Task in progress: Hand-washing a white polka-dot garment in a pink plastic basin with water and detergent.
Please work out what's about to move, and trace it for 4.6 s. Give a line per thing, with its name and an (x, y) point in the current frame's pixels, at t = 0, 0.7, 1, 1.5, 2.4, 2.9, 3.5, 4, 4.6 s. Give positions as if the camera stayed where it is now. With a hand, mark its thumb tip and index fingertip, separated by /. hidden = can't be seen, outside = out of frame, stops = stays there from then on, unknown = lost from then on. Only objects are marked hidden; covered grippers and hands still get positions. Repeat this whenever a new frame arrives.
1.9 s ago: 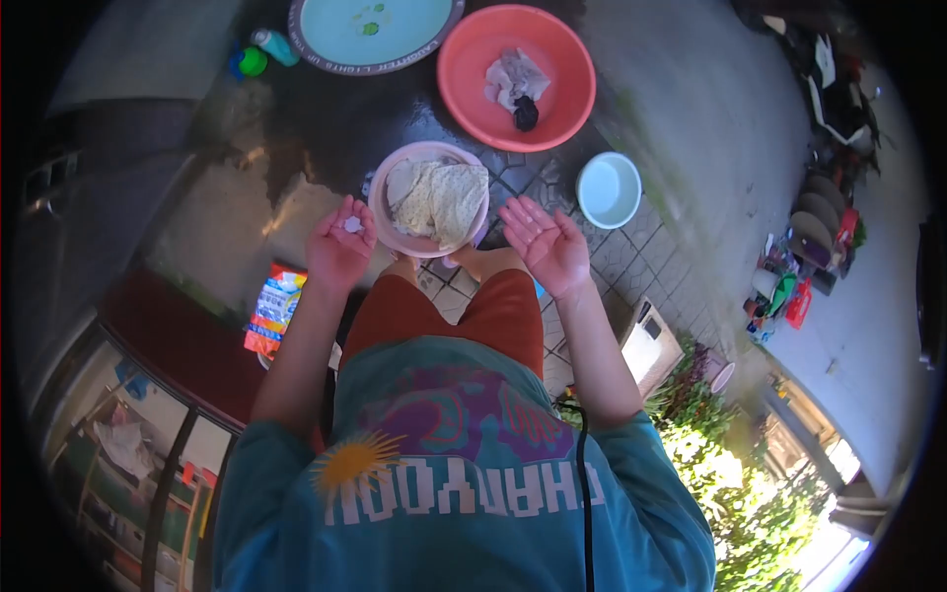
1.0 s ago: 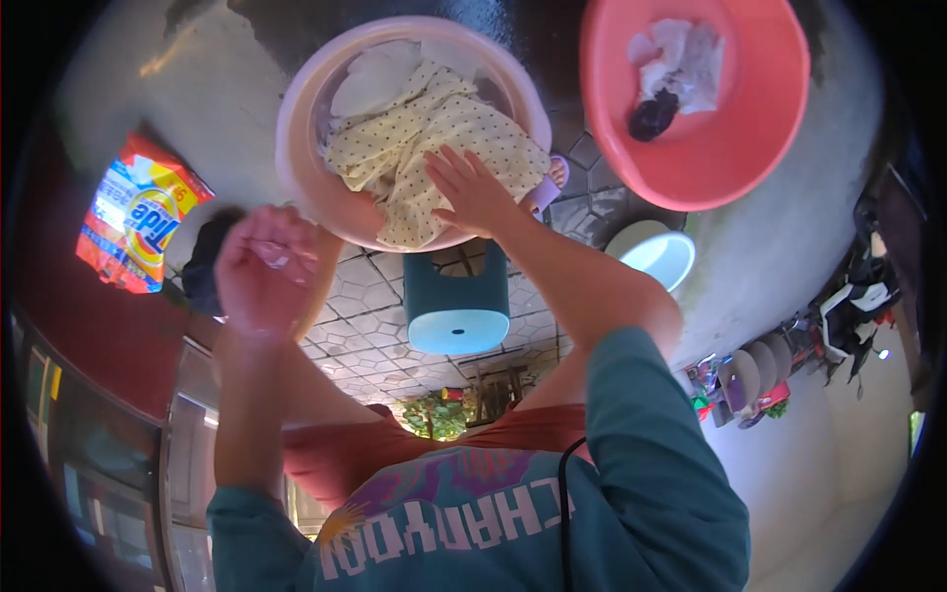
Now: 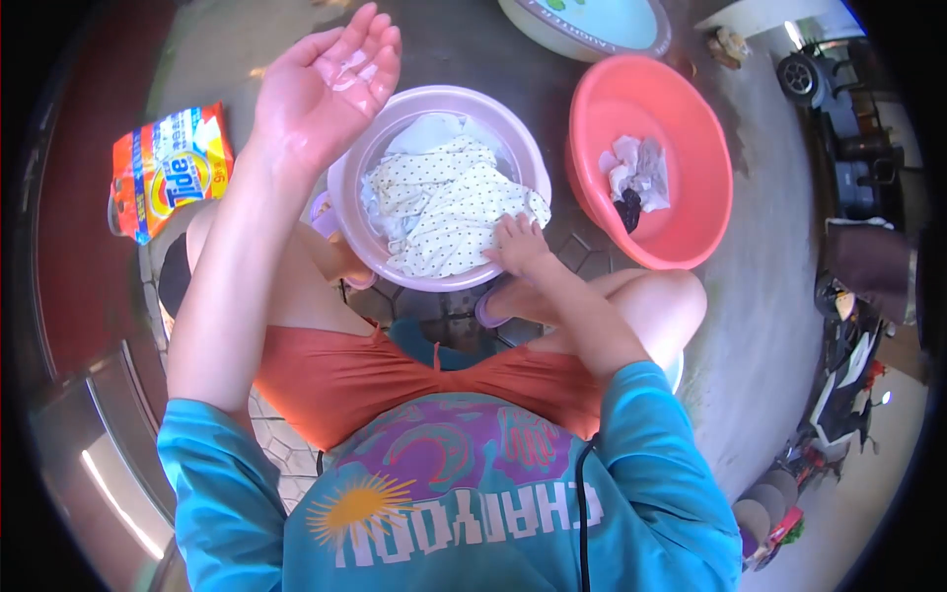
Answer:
white polka-dot garment: (448, 207) (448, 207) (448, 207) (445, 211) (455, 218) (452, 187) (437, 214) (436, 186) (469, 143)
left hand: (337, 35)/(368, 10) (295, 40)/(324, 24) (295, 48)/(329, 36) (288, 41)/(326, 21) (276, 52)/(304, 31) (382, 85)/(422, 98) (467, 173)/(460, 156) (366, 147)/(431, 131) (375, 62)/(418, 66)
right hand: (488, 251)/(501, 222) (487, 247)/(508, 216) (482, 267)/(496, 239) (489, 224)/(492, 210) (489, 230)/(489, 220) (461, 187)/(456, 155) (459, 167)/(461, 140) (466, 155)/(451, 108) (541, 93)/(543, 110)

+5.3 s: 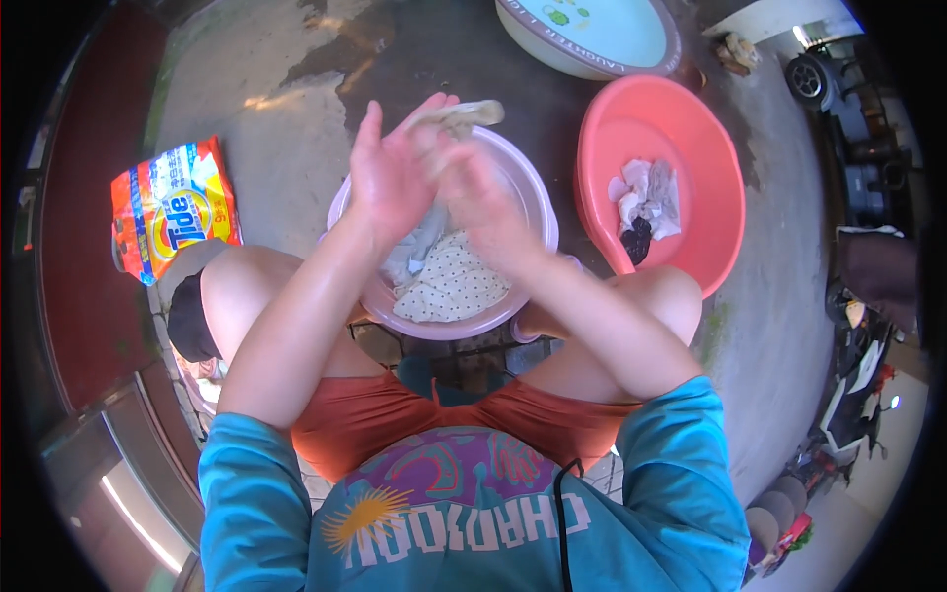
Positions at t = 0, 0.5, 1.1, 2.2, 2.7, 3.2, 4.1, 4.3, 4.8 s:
white polka-dot garment: (451, 252) (440, 268) (459, 261) (474, 207) (462, 261) (442, 274) (456, 293) (464, 279) (442, 298)
left hand: (375, 105)/(442, 97) (393, 117)/(441, 127) (447, 142)/(488, 149) (430, 122)/(446, 127) (448, 119)/(473, 143) (432, 120)/(464, 145) (439, 181)/(455, 185) (449, 179)/(472, 193) (459, 185)/(473, 189)
right hand: (452, 157)/(451, 161) (439, 149)/(434, 116) (466, 127)/(466, 103) (550, 169)/(545, 174) (449, 102)/(459, 126) (447, 129)/(457, 153) (451, 178)/(455, 195) (463, 181)/(467, 195) (447, 192)/(451, 207)

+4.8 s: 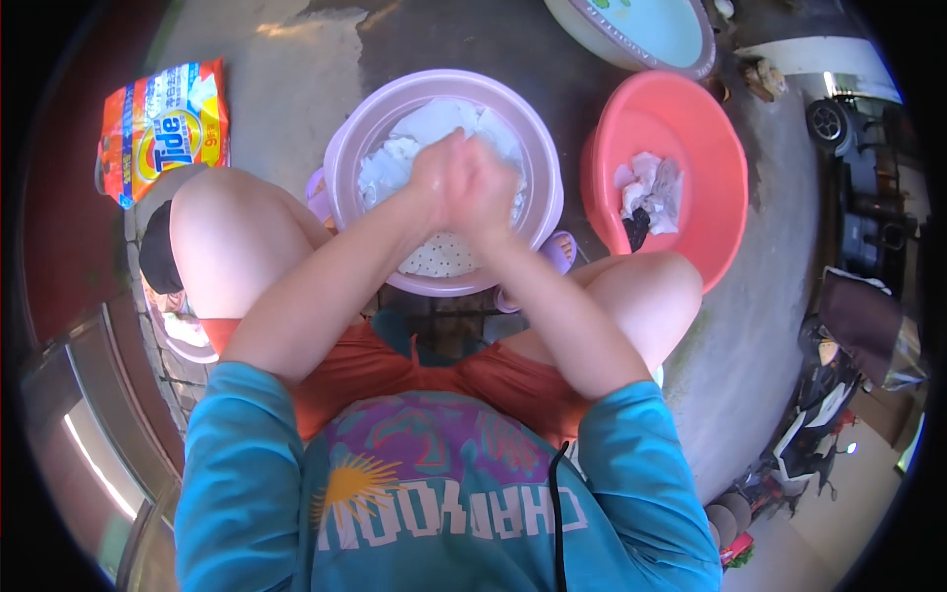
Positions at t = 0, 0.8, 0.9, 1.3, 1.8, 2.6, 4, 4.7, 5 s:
white polka-dot garment: (444, 249) (487, 182) (489, 175) (473, 170) (490, 231) (487, 228) (484, 184) (443, 229) (435, 241)
left hand: (482, 136)/(494, 144) (470, 135)/(460, 116) (450, 146)/(436, 129) (418, 66)/(445, 81) (476, 122)/(498, 142) (482, 125)/(500, 148) (495, 93)/(514, 124) (440, 72)/(452, 94) (469, 89)/(483, 117)
right hand: (475, 137)/(474, 155) (548, 158)/(543, 158) (587, 137)/(583, 140) (533, 151)/(509, 138) (478, 138)/(480, 139) (494, 118)/(491, 138) (538, 142)/(549, 124) (446, 185)/(451, 175) (455, 136)/(469, 154)

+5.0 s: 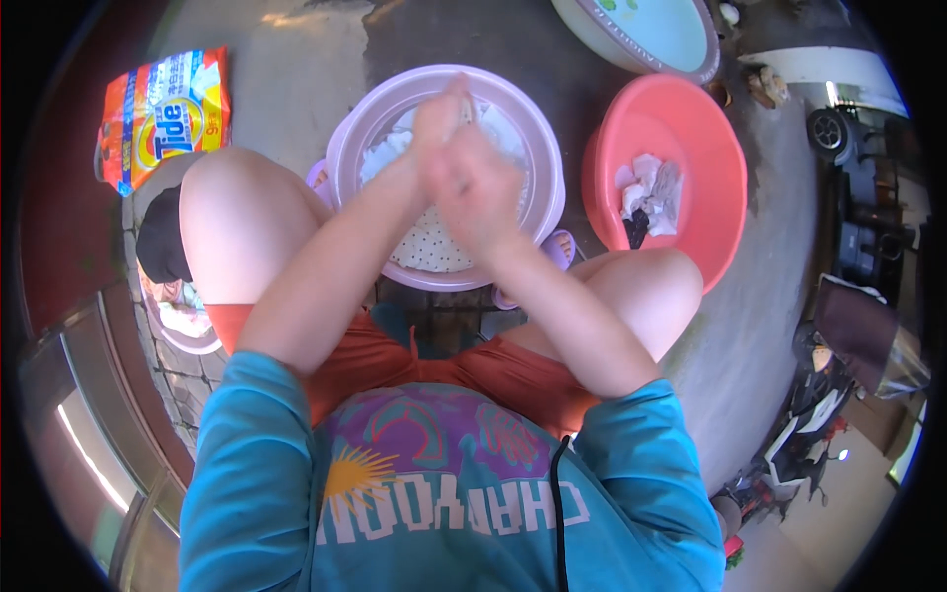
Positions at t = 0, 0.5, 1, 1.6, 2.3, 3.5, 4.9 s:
white polka-dot garment: (434, 234) (441, 239) (450, 238) (454, 237) (484, 191) (428, 242) (490, 161)
left hand: (470, 81)/(483, 109) (479, 99)/(493, 126) (476, 102)/(482, 127) (476, 101)/(494, 123) (511, 148)/(493, 120) (484, 105)/(498, 126) (499, 74)/(505, 95)
right hand: (457, 128)/(470, 146) (479, 125)/(483, 146) (484, 122)/(480, 144) (496, 109)/(488, 136) (567, 86)/(552, 107) (485, 101)/(483, 124) (611, 76)/(576, 88)

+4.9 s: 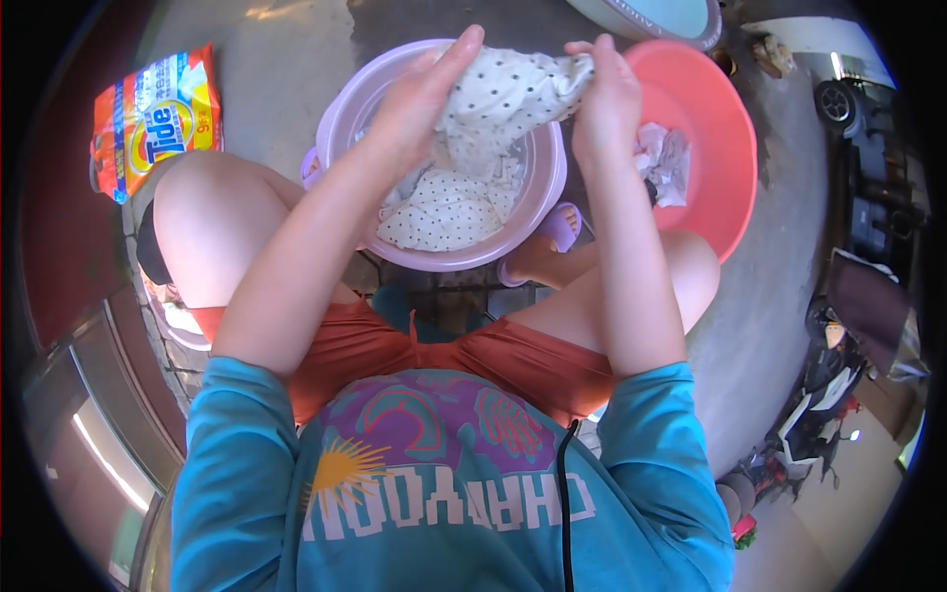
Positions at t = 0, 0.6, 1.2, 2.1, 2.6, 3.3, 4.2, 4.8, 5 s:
white polka-dot garment: (481, 133) (462, 132) (492, 133) (490, 114) (434, 121) (453, 214) (464, 205) (453, 215) (480, 202)
left hand: (482, 41)/(493, 63) (395, 17)/(409, 43) (435, 121)/(408, 87) (389, 24)/(394, 31) (440, 70)/(457, 87) (461, 71)/(479, 96) (474, 77)/(485, 97) (468, 81)/(484, 97) (470, 87)/(490, 109)
right hand: (605, 38)/(569, 52) (543, 128)/(566, 113) (650, 112)/(655, 114) (630, 108)/(616, 106) (408, 151)/(414, 136) (476, 82)/(482, 103) (470, 98)/(474, 107) (474, 94)/(468, 112) (477, 86)/(477, 103)

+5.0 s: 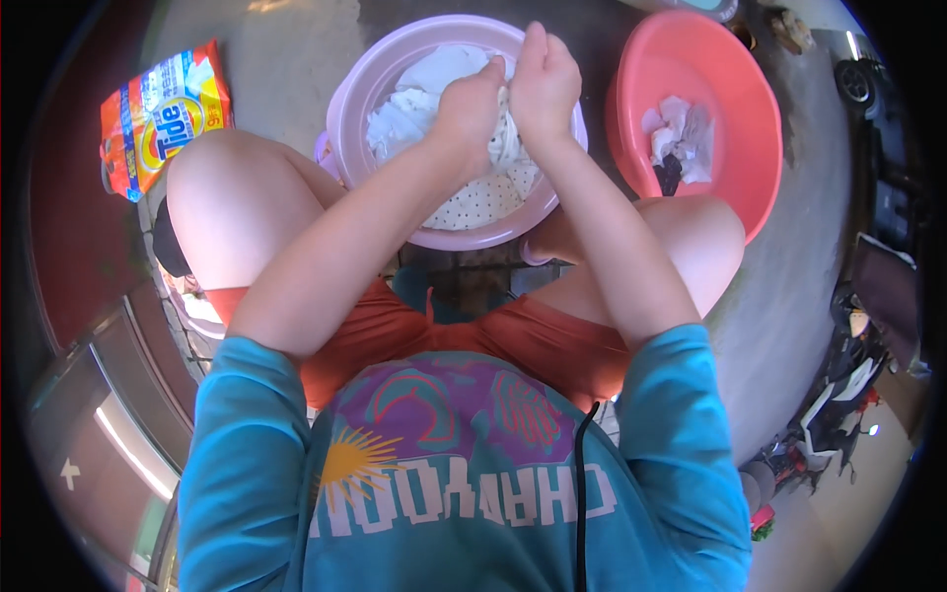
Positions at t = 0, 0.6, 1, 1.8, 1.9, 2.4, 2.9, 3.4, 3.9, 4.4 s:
white polka-dot garment: (491, 178) (424, 205) (471, 184) (492, 165) (496, 146) (486, 98) (475, 95) (468, 125) (507, 125) (459, 113)
left hand: (474, 60)/(496, 82) (452, 56)/(467, 69) (466, 50)/(487, 66) (492, 50)/(506, 78) (477, 36)/(489, 67) (390, 22)/(391, 24) (369, 7)/(362, 8) (438, 49)/(460, 45) (441, 63)/(446, 52) outside/(304, 16)
right hand: (478, 57)/(481, 75) (399, 118)/(413, 102) (485, 49)/(487, 72) (512, 31)/(507, 44) (543, 11)/(534, 30) (602, 47)/(604, 60) (586, 113)/(590, 85) (527, 103)/(526, 75) (560, 88)/(550, 75) (543, 172)/(542, 144)

